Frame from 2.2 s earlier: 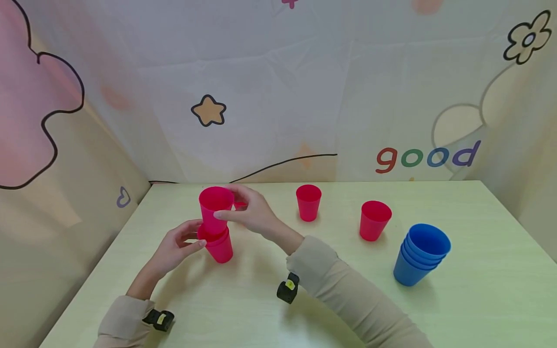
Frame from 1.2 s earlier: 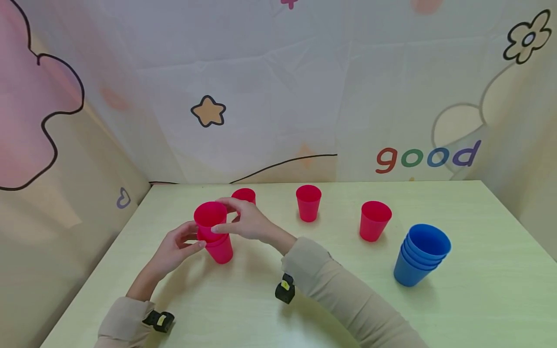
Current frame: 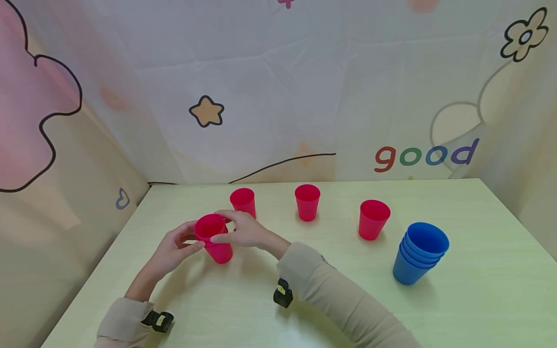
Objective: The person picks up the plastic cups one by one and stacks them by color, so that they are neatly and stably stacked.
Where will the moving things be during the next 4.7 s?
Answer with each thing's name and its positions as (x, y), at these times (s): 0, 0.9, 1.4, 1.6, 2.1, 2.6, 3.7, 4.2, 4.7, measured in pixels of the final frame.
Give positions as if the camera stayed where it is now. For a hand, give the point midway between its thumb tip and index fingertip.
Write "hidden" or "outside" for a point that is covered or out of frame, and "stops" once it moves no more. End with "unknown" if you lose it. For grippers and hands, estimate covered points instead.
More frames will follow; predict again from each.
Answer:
red plastic cup: (244, 202) (244, 202) (244, 202) (244, 202) (244, 202) (242, 204) (244, 207) (249, 209) (255, 211)
right hand: (219, 224) (241, 209) (248, 200) (250, 198) (252, 194) (249, 195) (250, 197) (254, 198) (258, 199)

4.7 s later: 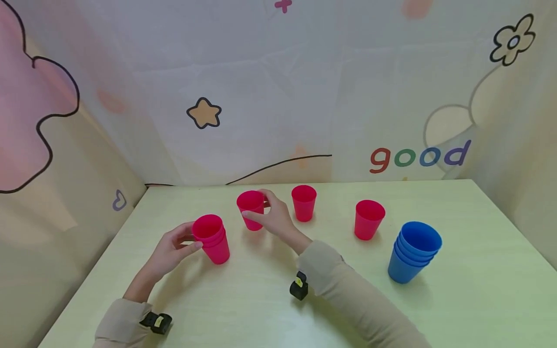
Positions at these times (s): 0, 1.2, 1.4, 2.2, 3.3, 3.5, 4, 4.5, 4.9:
red plastic cup: (252, 209) (253, 209) (250, 209) (244, 203) (224, 199) (220, 199) (213, 201) (206, 205) (202, 207)
right hand: (256, 200) (257, 201) (255, 200) (247, 196) (229, 192) (226, 192) (219, 194) (213, 196) (210, 200)

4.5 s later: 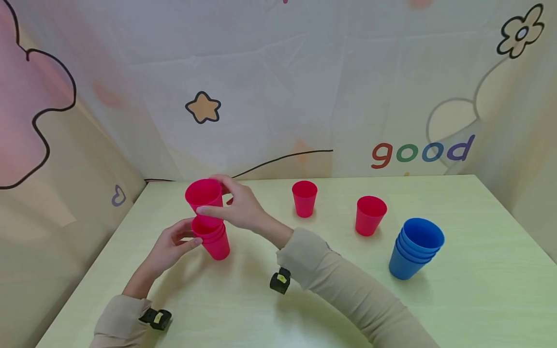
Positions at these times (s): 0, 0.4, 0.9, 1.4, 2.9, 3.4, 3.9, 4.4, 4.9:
red plastic cup: (205, 201) (202, 203) (202, 208) (204, 213) (207, 221) stops
right hand: (213, 192) (210, 196) (210, 200) (211, 206) (217, 214) (228, 212) (243, 213) (258, 215) (277, 216)

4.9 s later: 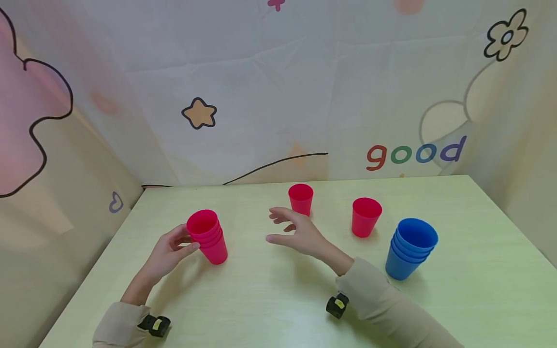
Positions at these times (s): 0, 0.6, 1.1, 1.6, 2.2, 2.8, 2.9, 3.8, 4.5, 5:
red plastic cup: (300, 199) (300, 199) (300, 199) (300, 199) (301, 200) (300, 203) (300, 203) (293, 215) (287, 222) (272, 217)
right hand: (273, 220) (291, 214) (305, 206) (309, 199) (304, 194) (303, 195) (303, 195) (296, 206) (290, 212) (276, 209)

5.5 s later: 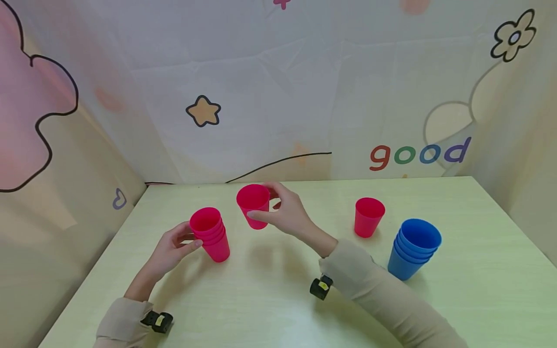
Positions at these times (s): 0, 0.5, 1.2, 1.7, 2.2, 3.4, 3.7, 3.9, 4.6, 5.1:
red plastic cup: (254, 205) (240, 196) (220, 190) (206, 193) (199, 198) (205, 220) stops
right hand: (260, 198) (246, 189) (228, 184) (214, 188) (208, 192) (213, 215) (224, 213) (233, 212) (270, 210) (304, 201)

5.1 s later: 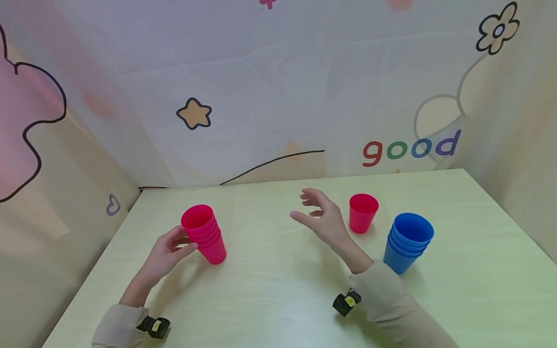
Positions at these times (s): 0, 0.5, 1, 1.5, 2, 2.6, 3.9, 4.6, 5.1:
stack of blue plastic cups: (407, 243) (407, 243) (407, 243) (407, 243) (407, 243) (407, 243) hidden (414, 220) (415, 216)
right hand: (298, 200) (328, 190) (344, 187) (337, 189) (347, 188) (382, 193) unknown

